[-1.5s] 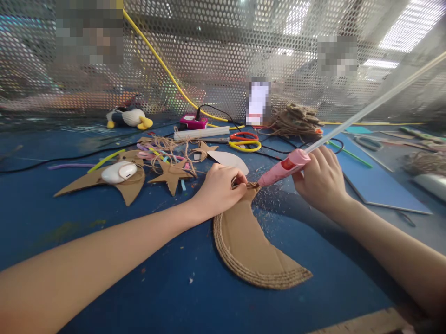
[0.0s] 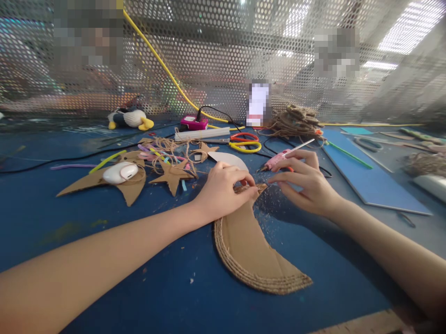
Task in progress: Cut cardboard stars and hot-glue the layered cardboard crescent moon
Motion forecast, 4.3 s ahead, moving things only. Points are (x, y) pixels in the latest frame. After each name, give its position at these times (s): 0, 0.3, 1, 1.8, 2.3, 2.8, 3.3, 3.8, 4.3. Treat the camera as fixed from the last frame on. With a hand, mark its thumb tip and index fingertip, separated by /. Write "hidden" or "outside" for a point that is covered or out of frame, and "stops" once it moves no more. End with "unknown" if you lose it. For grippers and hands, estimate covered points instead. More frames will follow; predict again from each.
left hand: (256, 188)/(253, 190) (252, 186)/(249, 190) (250, 186)/(247, 191) (249, 187)/(247, 191) (249, 187)/(247, 191) (248, 187)/(248, 190) (240, 191)/(244, 188) (237, 188)/(242, 176) (236, 186)/(241, 178)
right hand: (280, 180)/(269, 184) (273, 189)/(258, 190) (271, 190)/(257, 189) (270, 189)/(257, 189) (269, 189)/(256, 187) (278, 173)/(277, 172) (291, 161)/(291, 165) (283, 165)/(286, 172) (283, 166)/(287, 172)

